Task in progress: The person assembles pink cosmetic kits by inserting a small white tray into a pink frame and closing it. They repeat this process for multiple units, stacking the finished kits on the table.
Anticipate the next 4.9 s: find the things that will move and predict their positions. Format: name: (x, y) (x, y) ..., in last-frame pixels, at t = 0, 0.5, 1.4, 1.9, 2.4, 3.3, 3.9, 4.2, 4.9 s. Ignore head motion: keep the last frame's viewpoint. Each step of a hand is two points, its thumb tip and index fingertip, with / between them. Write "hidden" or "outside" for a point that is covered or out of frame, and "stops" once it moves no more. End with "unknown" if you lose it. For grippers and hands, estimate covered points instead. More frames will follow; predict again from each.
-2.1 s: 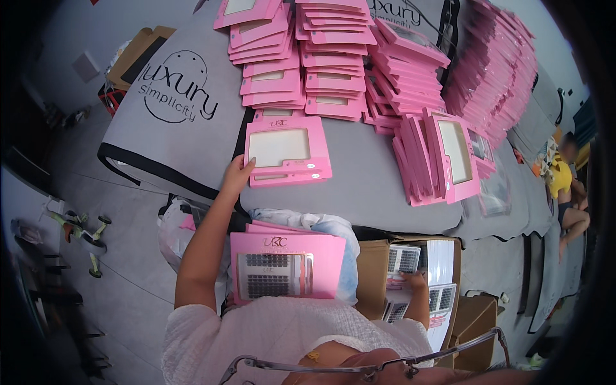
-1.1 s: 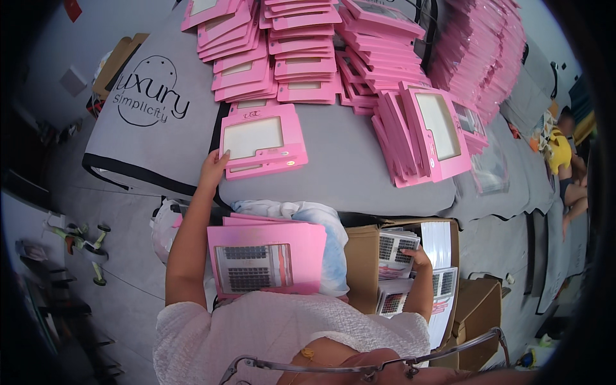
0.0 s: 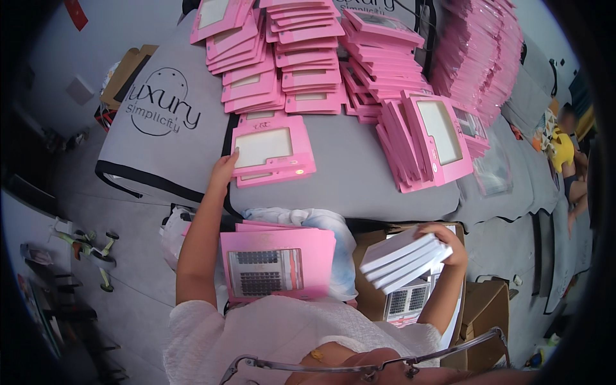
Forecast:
pink window sleeve: (270, 145) (249, 156) (353, 183) (282, 157) (266, 191) (288, 263) (288, 263) (288, 263) hidden
pink window sleeve: (275, 176) (275, 176) (275, 176) (275, 176) (275, 176) (275, 176) (234, 139) (234, 164) (263, 241)
white lash tray: (402, 254) (340, 158) (333, 137) (371, 163) (353, 191) (280, 272) (280, 272) (280, 272) hidden
white lash tray: hidden hidden hidden hidden (326, 141) (347, 164) (345, 167) (328, 166) (253, 251)
left hand: (239, 154)/(238, 160) (221, 158)/(218, 160) (314, 165)/(317, 161) (239, 163)/(248, 155) (223, 209)/(225, 188) (234, 198)/(228, 200) (208, 150)/(206, 145) (200, 167)/(203, 161) (227, 253)/(222, 231)
right hand: (432, 256)/(423, 228) (343, 146)/(331, 145) (371, 182)/(376, 176) (404, 178)/(410, 161) (388, 195)/(391, 171) (380, 183)/(395, 179) (377, 171)/(384, 160) (364, 169)/(370, 146) (330, 239)/(321, 222)

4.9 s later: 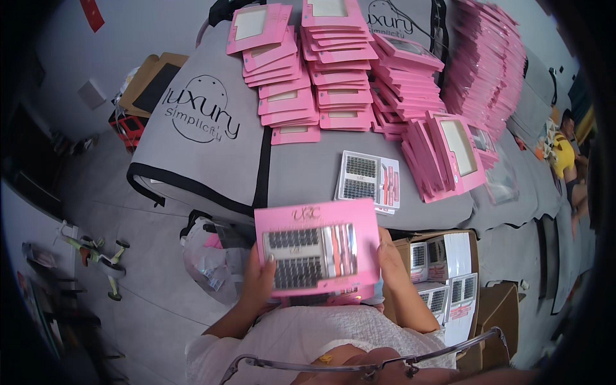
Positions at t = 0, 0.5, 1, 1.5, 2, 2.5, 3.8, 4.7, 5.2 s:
pink window sleeve: (318, 246) (323, 267) (323, 267) (323, 267) (323, 267) (323, 267) hidden hidden hidden
pink window sleeve: (457, 151) (459, 152) (381, 140) (329, 139) (356, 146) (311, 172) (319, 267) stops
pink window sleeve: hidden hidden (453, 145) (453, 145) (453, 145) (453, 145) (453, 145) (465, 132) (319, 179)
white lash tray: (311, 255) (319, 275) (319, 275) (319, 275) (319, 275) (319, 275) hidden hidden hidden
white lash tray: (370, 180) (370, 180) (370, 180) (370, 180) (372, 183) (385, 182) (314, 273) stops
left hand: (276, 259)/(270, 238) (267, 257)/(250, 233) (285, 161)/(301, 153) (299, 158)/(312, 162) (322, 153)/(333, 160) (280, 168)/(282, 169) (272, 279)/(267, 280) (267, 206)/(271, 214) (276, 176)/(281, 173)
right hand: (378, 242)/(366, 228) (470, 184)/(473, 191) (429, 180)/(442, 159) (398, 185)/(405, 184) (398, 186)/(406, 180) (422, 188)/(425, 167) (442, 185)/(449, 191) (478, 163)/(497, 163) (385, 174)/(394, 161)

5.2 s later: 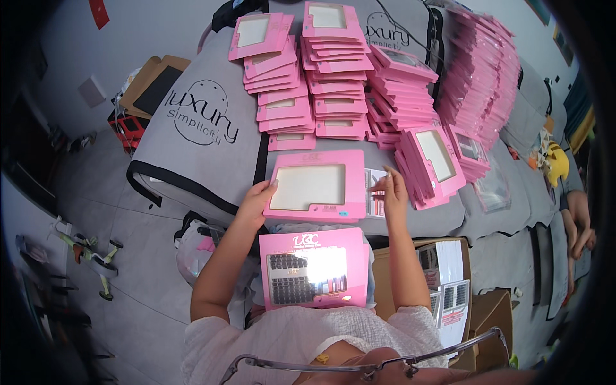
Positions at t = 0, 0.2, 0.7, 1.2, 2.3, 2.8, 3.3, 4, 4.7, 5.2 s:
pink window sleeve: (313, 269) (313, 269) (313, 269) (313, 269) (313, 269) (313, 269) (315, 275) (322, 275) (322, 270) (336, 266)
pink window sleeve: (315, 186) (301, 173) (285, 179) (277, 176) (313, 179) (296, 177) (300, 175) stops
white lash tray: (307, 276) (307, 276) (307, 276) (307, 276) (307, 276) (307, 276) (307, 280) (316, 282) (317, 278) (331, 271)
white lash tray: (376, 193) (364, 192) (362, 177) (363, 198) (304, 181) (291, 178) stops
left hand: (274, 181)/(279, 179) (260, 181)/(268, 176) (246, 183)/(251, 177) (240, 180)/(243, 171) (267, 179)/(270, 163) (266, 175)/(266, 167) (280, 273)/(287, 264) (287, 285)/(296, 273) (286, 281)/(279, 256) (276, 188)/(290, 181)
right hand: (379, 181)/(388, 169) (372, 204)/(396, 192) (386, 184)/(386, 177) (392, 187)/(384, 178) (371, 169)/(358, 166) (383, 205)/(368, 204) (375, 255)/(355, 254) (423, 225)/(419, 224) (444, 175)/(436, 176) (442, 197)/(437, 194)

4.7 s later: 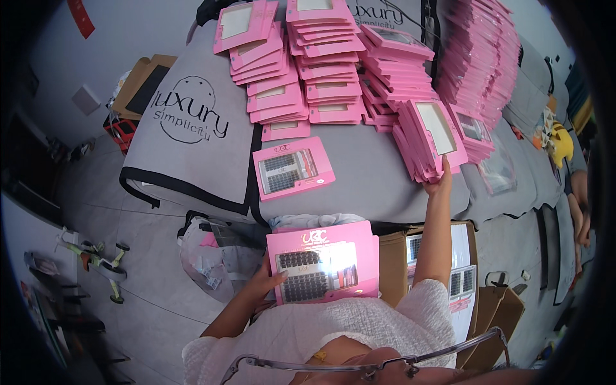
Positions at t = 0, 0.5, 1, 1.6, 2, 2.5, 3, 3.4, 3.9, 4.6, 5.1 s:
pink window sleeve: (321, 263) (333, 260) (333, 260) (333, 260) (333, 260) (333, 260) (333, 260) (333, 260) (335, 264) (313, 317) hidden
pink window sleeve: (293, 167) (293, 167) (293, 167) (293, 167) (293, 167) (279, 192) (282, 195) (259, 212) (270, 204) (309, 269) (323, 292)
stack of pink window sleeves: (429, 138) (431, 150) (436, 176) (338, 136) (288, 147) (292, 149) (287, 146) (292, 141) stops
white lash tray: (316, 271) (327, 266) (327, 266) (327, 266) (327, 266) (327, 266) (327, 266) (327, 266) (329, 271) hidden hidden
white lash tray: (288, 170) (288, 170) (288, 170) hidden hidden hidden hidden (269, 213) (279, 203) (310, 272) (324, 296)
left hand: (285, 276)/(278, 249) (266, 182)/(282, 172) (395, 143)/(398, 154) (283, 142)/(298, 145) (226, 184)/(244, 179) (271, 194)/(268, 190) (266, 194)/(271, 202) (239, 230)/(246, 231) (248, 227)/(256, 228) (273, 305)/(270, 280) (249, 263)/(275, 258)
right hand: (445, 156)/(437, 157) (445, 179)/(439, 176) (465, 200)/(454, 194) (381, 152)/(380, 141) (333, 138)/(340, 139) (348, 144)/(346, 162) (334, 135)/(331, 148) (318, 153)/(327, 146) (388, 246)/(382, 229) (380, 236)/(379, 224) (363, 269)/(362, 256)

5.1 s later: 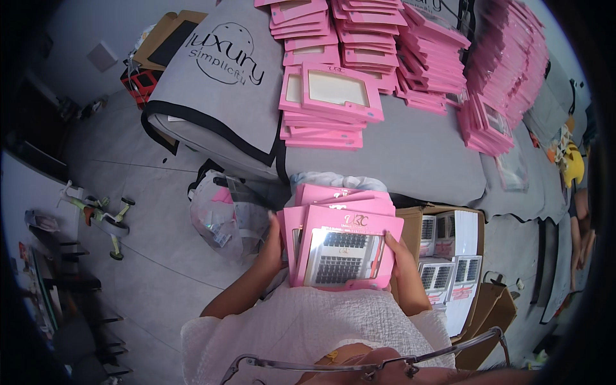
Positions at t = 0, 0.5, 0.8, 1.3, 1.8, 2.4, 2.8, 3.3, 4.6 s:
pink window sleeve: (348, 250) (350, 247) (337, 247) (345, 231) (467, 121) (470, 128) stops
stack of pink lash kits: (337, 241) (342, 241) (330, 242) (334, 231) (448, 130) (452, 134) stops
white lash tray: (344, 258) (343, 256) (328, 257) (335, 239) (466, 123) (471, 128) stops
left hand: (269, 216)/(296, 214) (284, 207)/(309, 210) (289, 210)/(306, 215) (298, 211)/(307, 203) (409, 126)/(415, 130) (418, 158)/(412, 146) (421, 183)/(418, 165) (430, 182)/(425, 158) (434, 167)/(433, 142)
right hand: (386, 233)/(383, 223) (387, 246)/(377, 234) (375, 244)/(369, 228) (386, 223)/(376, 216) (489, 126)/(478, 130) (492, 139)/(486, 141) (461, 194)/(472, 187) (443, 197)/(468, 186) (443, 197)/(467, 186)

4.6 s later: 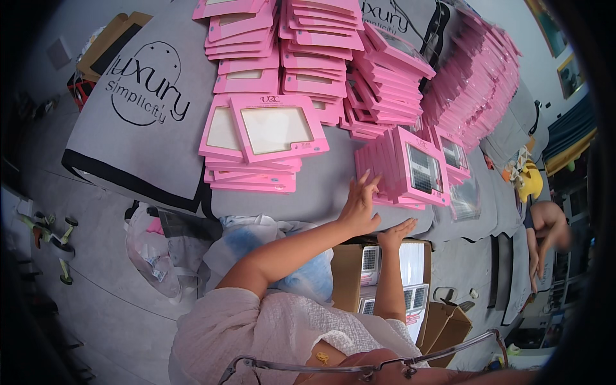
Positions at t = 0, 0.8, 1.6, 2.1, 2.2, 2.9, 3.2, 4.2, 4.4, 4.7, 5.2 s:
stack of pink window sleeves: (263, 141) (263, 141) (245, 134) stops
stack of white lash trays: (378, 310) (378, 310) (378, 310) (378, 310) (378, 310) (378, 310) (379, 312) (388, 300) (391, 284) (332, 240) (341, 196)
left hand: (375, 211)/(377, 185) (386, 207)/(389, 188) (228, 136)/(213, 117) (210, 140)/(193, 120) (212, 153)/(196, 133) (315, 272)/(326, 268) (363, 298)/(371, 283) (378, 303)/(380, 272) (373, 289)/(376, 266) (293, 249)/(299, 236) (311, 200)/(316, 196)
right hand: (386, 229)/(413, 219) (385, 227)/(413, 219) (291, 135)/(296, 127) (311, 171)/(305, 160) (329, 200)/(326, 189) (363, 314)/(359, 290) (370, 319)/(360, 293) (404, 323)/(407, 320) (391, 313)/(391, 298) (348, 260)/(354, 235) (377, 207)/(383, 207)

